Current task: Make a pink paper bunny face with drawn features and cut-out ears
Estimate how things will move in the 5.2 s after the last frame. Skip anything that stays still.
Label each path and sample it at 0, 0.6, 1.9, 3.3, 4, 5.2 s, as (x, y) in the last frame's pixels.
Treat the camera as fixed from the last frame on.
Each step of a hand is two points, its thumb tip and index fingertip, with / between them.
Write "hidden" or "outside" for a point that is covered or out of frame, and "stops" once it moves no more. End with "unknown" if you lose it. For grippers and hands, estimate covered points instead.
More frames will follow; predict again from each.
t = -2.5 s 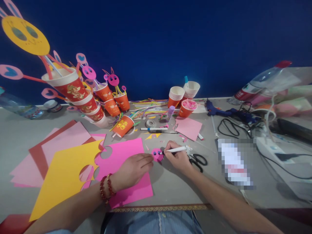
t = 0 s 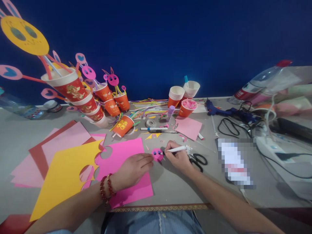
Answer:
white marker with black tip: (175, 150) (176, 149) (178, 146) (182, 150) (176, 153) (161, 134)
white marker with red cap: (200, 136) (200, 136) (200, 136) (200, 136) (200, 136) (214, 126)
left hand: (145, 167)/(154, 165) (145, 167)/(154, 165) (147, 165)/(156, 164) (164, 155)/(169, 148) (163, 161)/(166, 149) (152, 138)/(152, 136)
right hand: (167, 152)/(169, 154) (167, 151)/(169, 154) (169, 144)/(171, 146) (178, 151)/(175, 152) (172, 154)/(171, 157) (221, 128)/(224, 130)

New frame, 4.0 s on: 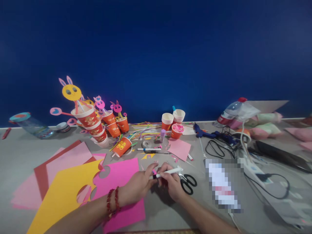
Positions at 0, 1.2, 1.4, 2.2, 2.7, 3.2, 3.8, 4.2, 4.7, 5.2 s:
white marker with black tip: (167, 173) (155, 154) (156, 158) (152, 160) stops
white marker with red cap: (190, 157) (199, 148) (205, 145) (182, 163) (167, 175) (167, 177) (165, 177) (165, 177) (167, 177) (168, 176)
left hand: (154, 180)/(157, 168) (146, 158)/(147, 157) (149, 162)/(152, 157) (143, 182)/(139, 196) (148, 196)/(147, 192) stops
right hand: (161, 172)/(161, 176) (203, 150)/(206, 152) (215, 144)/(218, 145) unknown

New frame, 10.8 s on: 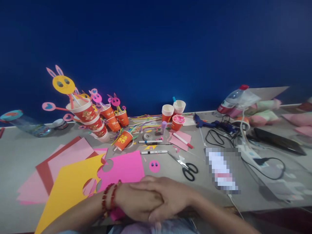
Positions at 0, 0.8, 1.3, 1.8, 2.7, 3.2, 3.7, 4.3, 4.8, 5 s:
white marker with red cap: (183, 140) (183, 140) (183, 140) (183, 140) (179, 139) (178, 145) (193, 157) (206, 173) (219, 171) (224, 174)
pink paper bunny face: (155, 166) (155, 166) (153, 162) (154, 162) (153, 160) (151, 153) stops
small light pink paper piece: (180, 140) (180, 140) (180, 140) (180, 140) (178, 140) (180, 138) (175, 143) (183, 154) (192, 154) (195, 156)
black-handled scissors: (184, 165) (184, 165) (184, 165) (184, 165) (184, 165) (184, 165) (184, 165) (184, 165) (187, 160) (190, 158)
left hand: (159, 222)/(165, 206) (154, 171)/(153, 162) (135, 156)/(136, 152) (135, 175)/(136, 157) (152, 168)/(152, 157) (152, 158)/(151, 150) (155, 184)/(162, 173) (172, 202)/(176, 173) (180, 186)/(188, 166) (182, 164)/(185, 152)
right hand: (148, 217)/(133, 185) (163, 165)/(161, 166) (163, 166)/(160, 164) (158, 165)/(153, 159) (183, 141)/(182, 141) (183, 147)/(181, 145) (195, 157)/(188, 151) (201, 166)/(197, 163) (207, 162)/(205, 162) (211, 166)/(208, 165)

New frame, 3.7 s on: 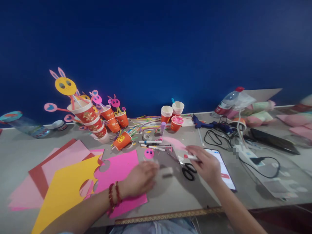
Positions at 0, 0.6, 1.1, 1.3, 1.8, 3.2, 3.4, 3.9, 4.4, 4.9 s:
white marker with red cap: (192, 157) (204, 171) (216, 169) (220, 172) (186, 195) (174, 158) stops
small light pink paper piece: (175, 143) (182, 154) (192, 153) (194, 155) (169, 177) (161, 177) stops
black-handled scissors: (183, 166) (183, 166) (186, 161) (189, 158) (187, 151) stops
left hand: (155, 183)/(161, 173) (171, 201)/(175, 173) (179, 186)/(187, 166) (181, 163)/(184, 152) (142, 160)/(148, 154) (141, 206)/(146, 180) (138, 206)/(142, 182) (133, 191)/(141, 188) (149, 201)/(155, 186) (146, 196)/(153, 180)
right hand: (194, 156)/(187, 151) (199, 165)/(196, 162) (205, 161)/(204, 161) (209, 164)/(207, 164) (190, 189)/(178, 180) (176, 159)/(174, 158) (177, 159)/(174, 158) (177, 159)/(174, 158) (176, 160)/(175, 158) (179, 161)/(175, 157)

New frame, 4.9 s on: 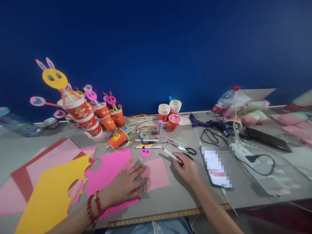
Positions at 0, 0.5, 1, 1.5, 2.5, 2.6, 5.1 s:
white marker with black tip: (149, 147) (149, 147) (149, 147) (149, 147) (149, 147) (149, 147) (134, 148)
white marker with red cap: (172, 156) (173, 148) (167, 136) (168, 139) (172, 140) stops
left hand: (142, 196)/(149, 180) (141, 199)/(150, 181) (142, 199)/(150, 181) (141, 197)/(149, 176) (135, 159)/(137, 159) (134, 155)/(136, 155) (120, 153)/(122, 153)
right hand: (176, 160)/(172, 156) (177, 151)/(173, 148) (164, 143)/(161, 142) (167, 143)/(165, 143) (188, 154)/(187, 154) (188, 156)/(187, 156) (156, 143)/(152, 144)

